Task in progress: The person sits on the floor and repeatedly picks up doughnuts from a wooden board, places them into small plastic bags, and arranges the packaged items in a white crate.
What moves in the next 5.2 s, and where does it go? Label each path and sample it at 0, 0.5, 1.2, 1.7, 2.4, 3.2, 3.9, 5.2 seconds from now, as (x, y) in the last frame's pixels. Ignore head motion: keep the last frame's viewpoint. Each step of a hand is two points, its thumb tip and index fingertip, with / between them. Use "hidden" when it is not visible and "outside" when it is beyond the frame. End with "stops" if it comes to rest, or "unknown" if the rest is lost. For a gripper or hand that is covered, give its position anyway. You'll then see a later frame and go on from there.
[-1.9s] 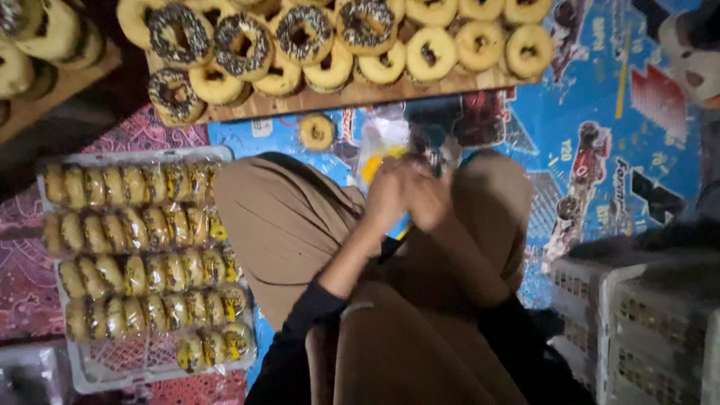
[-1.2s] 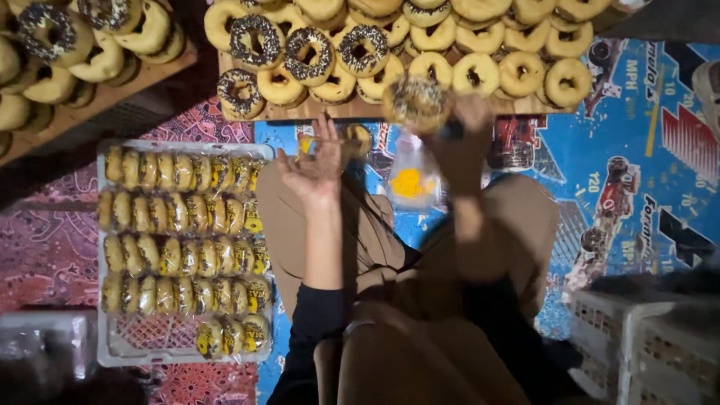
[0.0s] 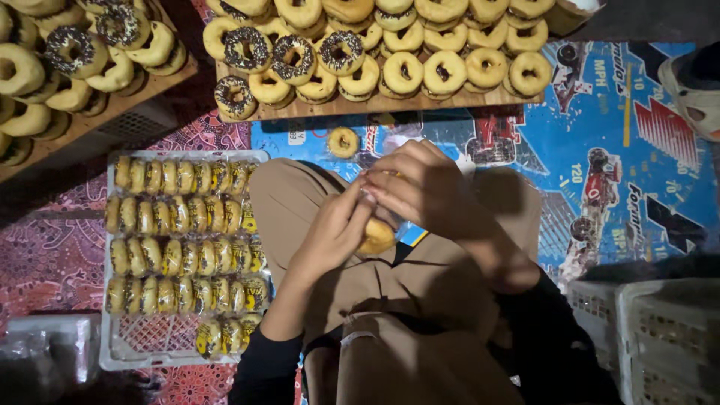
bagged doughnut: (343, 142) (343, 142) (343, 142) (343, 142) (343, 142) (325, 186) (308, 228) (175, 339)
chocolate sprinkle doughnut: (376, 232) (350, 206) (382, 218) (385, 227) (344, 220) (345, 140) (292, 218) (157, 339)
clear plastic bag with yellow label: (376, 223) (357, 201) hidden hidden (346, 222) (346, 145) (300, 215) hidden
left hand: (370, 198)/(372, 183) (343, 186)/(358, 179) (375, 213)/(375, 212) (368, 221)/(379, 222) (324, 189)/(332, 182) (337, 142)/(319, 143) (337, 244)/(292, 212) (162, 325)/(97, 347)
right hand: (378, 196)/(378, 176) (477, 156)/(484, 147) (380, 217)/(382, 196) (407, 225)/(408, 207) (354, 206)/(355, 181) (362, 133)/(364, 146) (320, 230)/(304, 202) (396, 173)/(408, 145)

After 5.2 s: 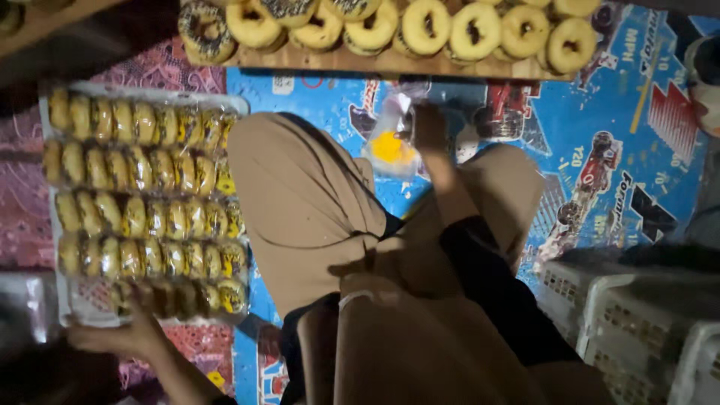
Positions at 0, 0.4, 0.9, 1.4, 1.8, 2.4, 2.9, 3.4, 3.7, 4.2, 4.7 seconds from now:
chocolate sprinkle doughnut: (351, 4) (351, 4) (351, 4) outside (340, 150) (377, 195) (385, 228) (352, 178) (338, 189) (300, 180) (329, 113)
clear plastic bag with yellow label: (390, 141) (393, 130) (405, 124) (278, 103) (335, 141) (371, 178) (379, 211) (349, 172) (338, 186) (300, 180) (329, 113)
left hand: (128, 282)/(55, 306) (385, 140)/(378, 116) (413, 150)/(388, 111) (232, 112)/(254, 96) (284, 117)/(299, 88) (367, 154)/(371, 138) (369, 187)/(369, 191) (333, 149)/(322, 110) (315, 151)/(316, 143) (273, 171)/(273, 184) (360, 105)/(353, 82)
right hand: (391, 133)/(408, 102) (389, 120)/(390, 114) (414, 157)/(433, 127) (343, 37)/outside (341, 168)/(362, 130) (371, 159)/(371, 140) (379, 201)/(378, 185) (384, 180)/(395, 132) (336, 177)/(343, 135) (323, 171)/(326, 180) (401, 99)/(395, 114)

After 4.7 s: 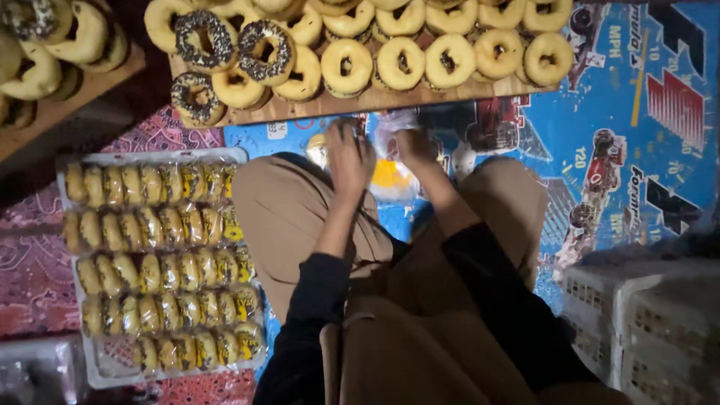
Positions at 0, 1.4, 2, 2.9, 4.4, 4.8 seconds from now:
chocolate sprinkle doughnut: (266, 52) (262, 168) (371, 237) (348, 192) (322, 147) (322, 147)
clear plastic bag with yellow label: (388, 161) (258, 167) (367, 231) (348, 192) (322, 147) (322, 147)
clear plastic bag with yellow label: hidden hidden hidden hidden (387, 161) (235, 165)
left hand: (354, 136)/(344, 116) (234, 166)/(226, 133) (348, 212)/(350, 203) (325, 216)/(303, 186) (416, 173)/(419, 164) (189, 172)/(200, 152)
right hand: (394, 125)/(390, 140) (286, 203)/(288, 155) (350, 215)/(352, 196) (349, 188)/(374, 149) (410, 180)/(406, 171) (274, 163)/(279, 126)

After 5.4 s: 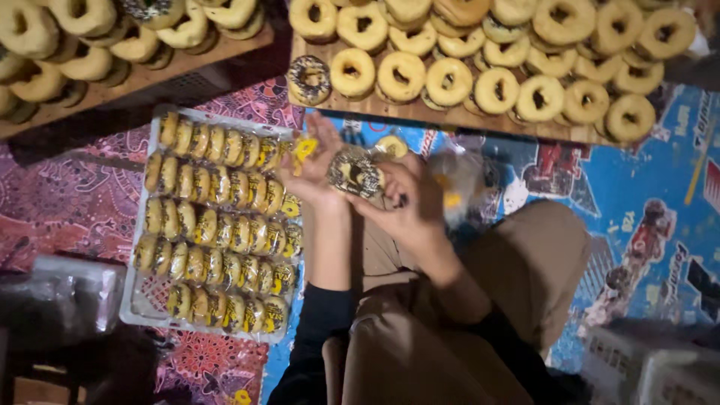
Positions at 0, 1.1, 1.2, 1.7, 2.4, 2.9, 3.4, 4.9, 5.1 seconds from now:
chocolate sprinkle doughnut: (390, 149) (390, 149) (390, 149) (390, 149) (390, 149) (390, 149) (390, 149) hidden (393, 190)
chocolate sprinkle doughnut: (356, 174) (417, 225) (429, 241) (446, 269) (422, 196) (368, 222) (397, 240) (405, 150) (382, 180)
clear plastic bag with yellow label: (315, 155) (405, 210) (417, 224) (428, 252) (404, 189) (364, 217) (391, 232) (406, 150) (388, 177)
left hand: (281, 147)/(296, 116) (390, 191)/(401, 171) (417, 211)/(425, 201) (426, 241)/(412, 242) (396, 192)/(383, 160) (351, 185)/(364, 181) (362, 204)/(386, 212) (412, 160)/(392, 127) (404, 212)/(378, 162)
right hand: (349, 189)/(375, 152) (408, 204)/(408, 193) (418, 201)/(420, 188) (433, 239)/(430, 223) (441, 221)/(477, 172) (385, 214)/(388, 188) (397, 200)/(396, 199) (417, 147)/(408, 143) (402, 185)/(389, 172)

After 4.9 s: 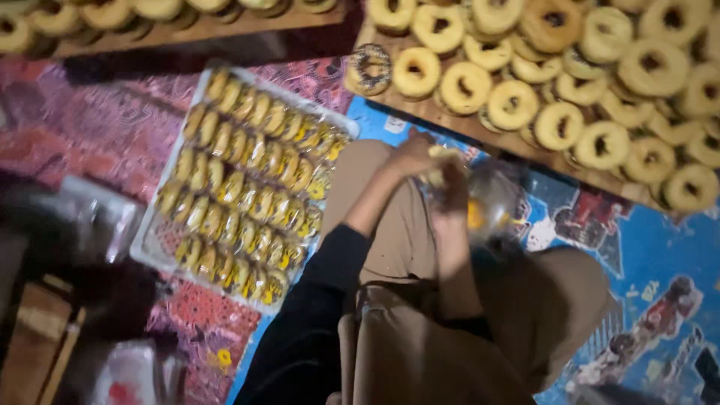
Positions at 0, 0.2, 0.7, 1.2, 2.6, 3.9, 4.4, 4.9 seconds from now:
chocolate sprinkle doughnut: hidden (424, 213) hidden hidden (178, 247) stops
chocolate sprinkle doughnut: hidden (421, 199) (161, 230) hidden (161, 241) stops
chocolate sprinkle doughnut: (443, 161) (418, 185) (145, 228) hidden (145, 238) stops
golden doughnut: (416, 71) (416, 71) (416, 71) (416, 71) (416, 71) (456, 274) (473, 284) (442, 218)
clear plastic bag with yellow label: (443, 161) (420, 184) hidden hidden hidden hidden hidden hidden
clear plastic bag with yellow label: hidden hidden hidden hidden (365, 152) (460, 267) (475, 284) (443, 218)
left hand: (446, 172)/(434, 134) (428, 223)/(415, 168) (171, 235)/(132, 211) (202, 225)/(155, 217) (327, 127)/(330, 122) (464, 223)/(474, 219) (462, 254)/(460, 249) (423, 224)/(412, 184)
right hand: (455, 161)/(447, 154) (431, 195)/(422, 179) (489, 225)/(463, 186) (519, 233)/(512, 227) (393, 199)/(387, 166) (456, 227)/(463, 206) (479, 249)/(493, 233) (427, 212)/(473, 179)

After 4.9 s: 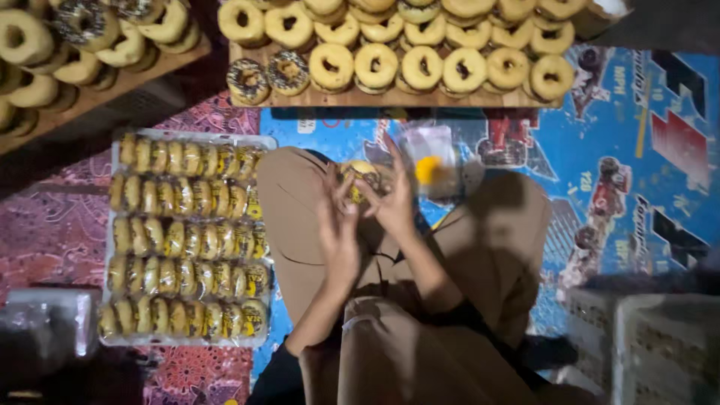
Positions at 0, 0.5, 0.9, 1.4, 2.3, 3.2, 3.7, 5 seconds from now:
golden doughnut: (360, 182) (334, 158) (359, 149) (354, 144) stops
golden doughnut: (332, 65) (332, 65) (332, 65) (332, 65) (348, 142) (363, 199) (353, 210) hidden
clear plastic bag with yellow label: (360, 182) (334, 160) (359, 149) (354, 144) stops
clear plastic bag with yellow label: hidden (428, 160) (420, 163) (426, 155) (288, 146) (361, 196) (360, 202) hidden
left hand: (348, 195)/(327, 166) (318, 172)/(316, 176) (341, 148)/(333, 154) (434, 174)/(435, 160) (254, 155)/(289, 134) (357, 190)/(358, 178) (339, 193)/(350, 184) (365, 193)/(371, 178)
right hand: (361, 189)/(385, 144) (360, 177)/(357, 180) (417, 157)/(425, 140) (434, 178)/(426, 160) (344, 166)/(358, 118) (357, 178)/(359, 160) (406, 137)/(413, 121) (371, 200)/(375, 182)

